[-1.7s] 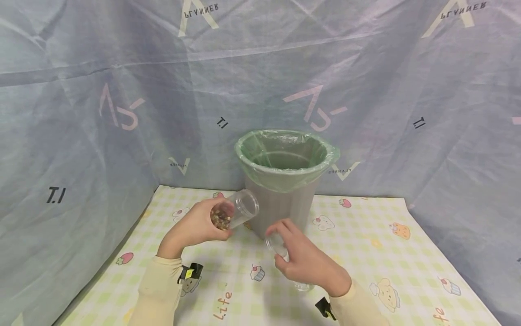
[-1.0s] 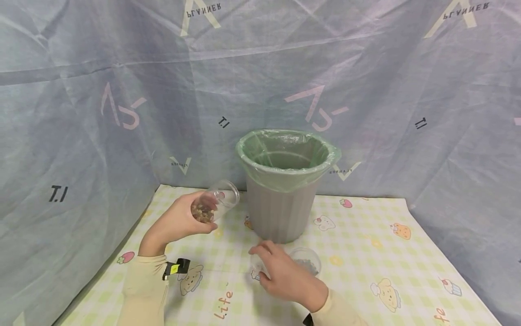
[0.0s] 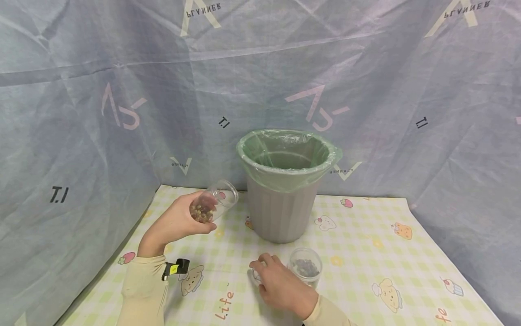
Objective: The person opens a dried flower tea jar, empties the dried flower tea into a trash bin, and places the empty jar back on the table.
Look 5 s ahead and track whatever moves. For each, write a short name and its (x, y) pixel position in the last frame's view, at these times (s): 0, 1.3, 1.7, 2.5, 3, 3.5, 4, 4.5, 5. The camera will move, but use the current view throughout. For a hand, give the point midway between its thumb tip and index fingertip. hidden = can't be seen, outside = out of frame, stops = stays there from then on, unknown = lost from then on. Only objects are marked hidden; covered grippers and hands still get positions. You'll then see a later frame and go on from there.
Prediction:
tall clear plastic jar: (214, 202) (212, 201) (211, 200) (211, 200) (210, 199) (209, 197) (207, 194) (204, 190) (199, 187)
left hand: (217, 217) (215, 215) (215, 214) (215, 214) (214, 213) (213, 211) (212, 208) (211, 205) (207, 200)
right hand: (256, 278) (257, 281) (256, 280) (254, 279) (251, 270) (254, 257) (266, 242) (288, 215) (308, 181)

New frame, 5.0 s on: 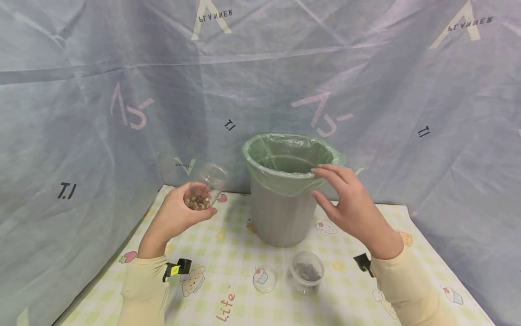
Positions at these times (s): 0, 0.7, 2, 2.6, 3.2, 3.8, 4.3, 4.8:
tall clear plastic jar: (206, 187) (208, 186) (209, 184) (218, 166) (236, 141) (254, 126) (260, 124) (267, 127)
left hand: (213, 201) (215, 199) (218, 197) (224, 178) (237, 156) (244, 141) (246, 138) (251, 137)

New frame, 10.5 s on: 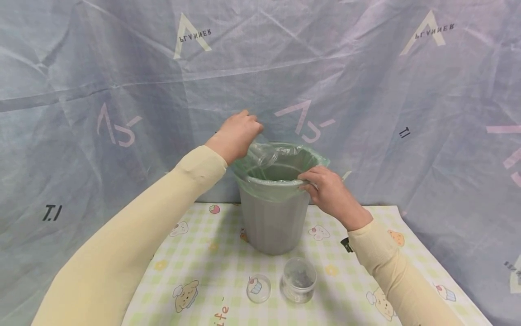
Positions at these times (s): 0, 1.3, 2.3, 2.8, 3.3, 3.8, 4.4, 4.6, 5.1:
tall clear plastic jar: (257, 152) (251, 133) (235, 138) (228, 159) (221, 195) (220, 221) (225, 243) (225, 249) (224, 259)
left hand: (253, 138) (236, 146) (236, 149) (237, 168) (229, 203) (228, 230) (231, 248) (232, 254) (231, 263)

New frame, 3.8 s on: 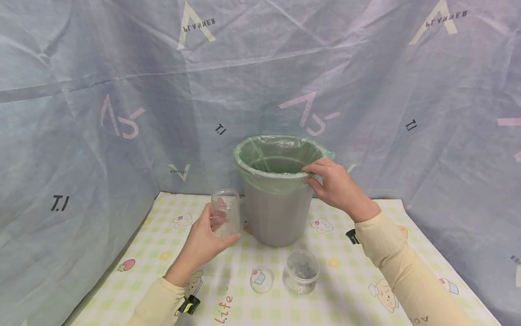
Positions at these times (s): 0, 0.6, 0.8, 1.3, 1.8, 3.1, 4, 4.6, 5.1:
tall clear plastic jar: (225, 215) (230, 236) (230, 241) (229, 251) (228, 259) (228, 260) (229, 256) stops
left hand: (232, 223) (235, 241) (236, 247) (236, 256) (235, 263) (229, 263) (245, 245) (280, 245) (294, 258)
right hand: (304, 179) (305, 176) (304, 176) (305, 175) (311, 173) (342, 181) (344, 197) (338, 213) (336, 222)

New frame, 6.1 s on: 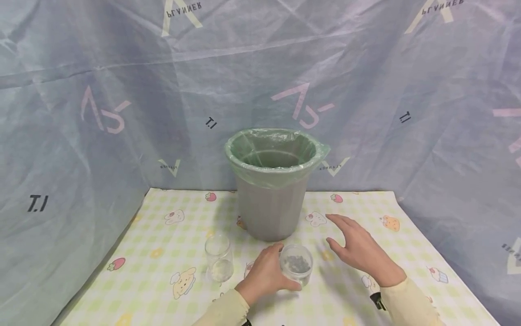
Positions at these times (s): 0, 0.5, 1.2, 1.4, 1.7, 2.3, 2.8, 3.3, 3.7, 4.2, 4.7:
short wide clear jar with lid: (296, 266) (296, 266) (293, 249) (290, 242) (285, 232) (280, 227) (281, 229) (284, 228) stops
left hand: (293, 267) (295, 270) (295, 253) (292, 247) (283, 238) (279, 231) stops
right hand: (328, 228) (328, 229) (326, 224) (323, 222) (319, 217) (314, 208) (305, 213) (293, 220) (291, 220) (288, 218) (286, 218)

